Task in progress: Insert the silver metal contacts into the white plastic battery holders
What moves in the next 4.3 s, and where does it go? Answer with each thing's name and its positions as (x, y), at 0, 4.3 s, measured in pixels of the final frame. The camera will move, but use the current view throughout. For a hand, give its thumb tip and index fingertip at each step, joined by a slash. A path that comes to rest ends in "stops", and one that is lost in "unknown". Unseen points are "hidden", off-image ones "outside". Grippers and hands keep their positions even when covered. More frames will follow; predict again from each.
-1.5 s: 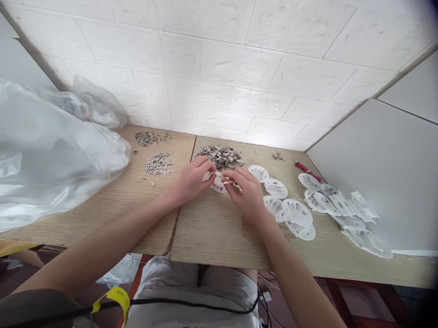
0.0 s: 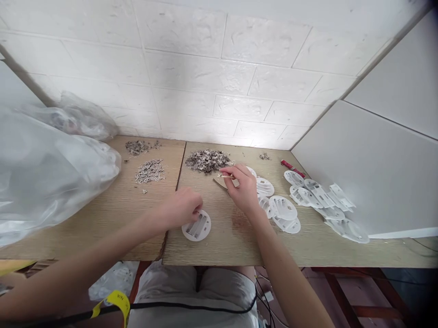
thin wooden stick: (229, 177) (236, 214)

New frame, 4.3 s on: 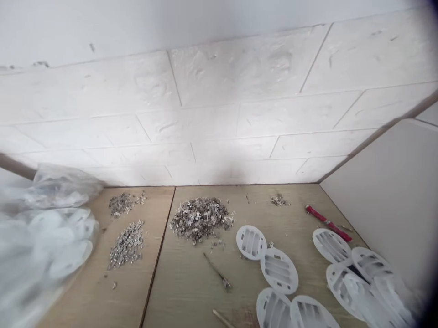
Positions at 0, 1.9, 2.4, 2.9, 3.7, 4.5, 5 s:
round white plastic battery holder: (251, 242) (251, 242) (251, 242) (251, 242) (233, 248) (185, 271) (186, 264)

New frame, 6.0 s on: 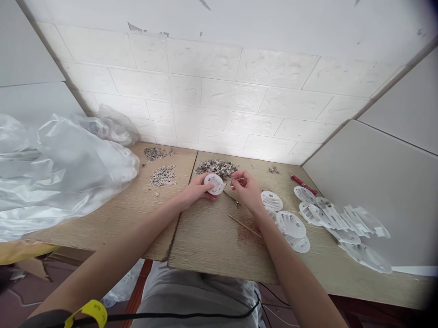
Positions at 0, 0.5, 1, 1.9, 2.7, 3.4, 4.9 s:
round white plastic battery holder: (214, 184) (214, 185) (213, 194) (217, 193) stops
small silver metal contact: (232, 179) (223, 182) (219, 184) stops
left hand: (217, 186)/(218, 176) (217, 185)/(218, 179) (219, 186)/(214, 186) (221, 183)/(220, 190) stops
right hand: (234, 181)/(231, 177) (224, 183)/(220, 180) (223, 186)/(219, 185) stops

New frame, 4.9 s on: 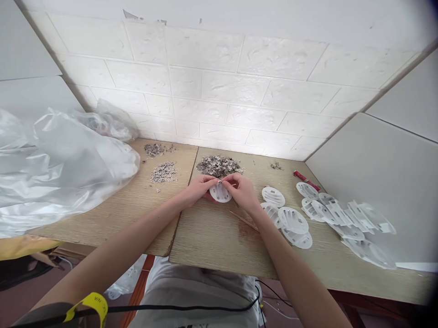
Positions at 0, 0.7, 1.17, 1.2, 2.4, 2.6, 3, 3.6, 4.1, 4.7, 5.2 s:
round white plastic battery holder: (220, 191) (219, 194) (219, 195) (219, 195) (216, 182) (215, 181) (214, 177) (215, 179) stops
small silver metal contact: (220, 181) hidden hidden hidden (222, 179) (221, 178) (221, 177) (221, 178) (221, 180) (220, 181) (232, 172)
left hand: (225, 180)/(224, 187) (224, 184)/(223, 187) (226, 185)/(225, 187) (226, 185)/(225, 187) (212, 179)/(218, 180) stops
right hand: (223, 181)/(221, 182) (220, 182)/(221, 182) (221, 183)/(222, 182) (221, 183)/(222, 182) (222, 179)/(222, 178) (223, 179)/(222, 178) (222, 179)/(221, 179) (222, 179)/(222, 180) (223, 182)/(221, 182) (223, 183)/(220, 185) (231, 175)/(231, 175)

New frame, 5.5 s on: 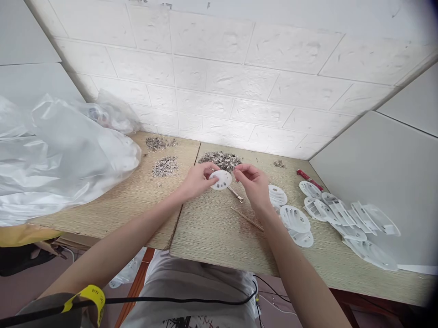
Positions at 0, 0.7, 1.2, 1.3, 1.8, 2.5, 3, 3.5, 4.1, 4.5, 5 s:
round white plastic battery holder: (220, 179) (224, 185) (222, 185) (222, 185) (222, 189) (222, 188) (222, 189) (221, 188) stops
small silver metal contact: (235, 169) (226, 176) (225, 177) (225, 177) (225, 178) (223, 177) hidden hidden (223, 177) stops
left hand: (219, 179)/(222, 172) (227, 178)/(227, 183) (225, 178)/(226, 183) (225, 177)/(226, 183) (226, 177)/(225, 183) (225, 177)/(224, 183) (228, 180)/(227, 183) (228, 179)/(226, 180) (227, 176)/(224, 184) (227, 180)/(227, 182) (225, 174)/(226, 177)
right hand: (234, 170)/(234, 170) (228, 175)/(226, 178) (228, 176)/(225, 178) (228, 177)/(225, 178) (225, 178)/(225, 180) (225, 179)/(224, 180) (223, 178)/(226, 178) (223, 178)/(224, 177) (227, 178)/(224, 182) (223, 178)/(226, 178) (227, 176)/(226, 179)

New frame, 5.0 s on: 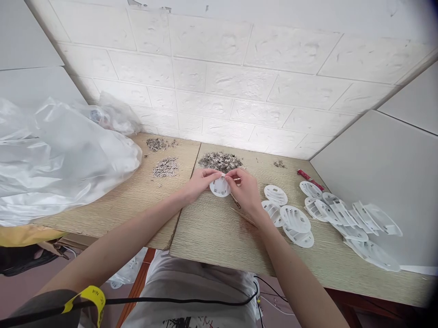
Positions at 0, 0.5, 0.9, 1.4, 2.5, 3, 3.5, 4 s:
round white plastic battery holder: (220, 186) (227, 175) (227, 175) (224, 174) (225, 181) (224, 178) (214, 175) (220, 171)
left hand: (224, 175)/(226, 177) (227, 178)/(228, 167) (227, 176)/(229, 169) (226, 176)/(228, 167) (231, 182)/(231, 173) (227, 184)/(229, 167) (222, 173)/(220, 173) (220, 177)/(220, 185)

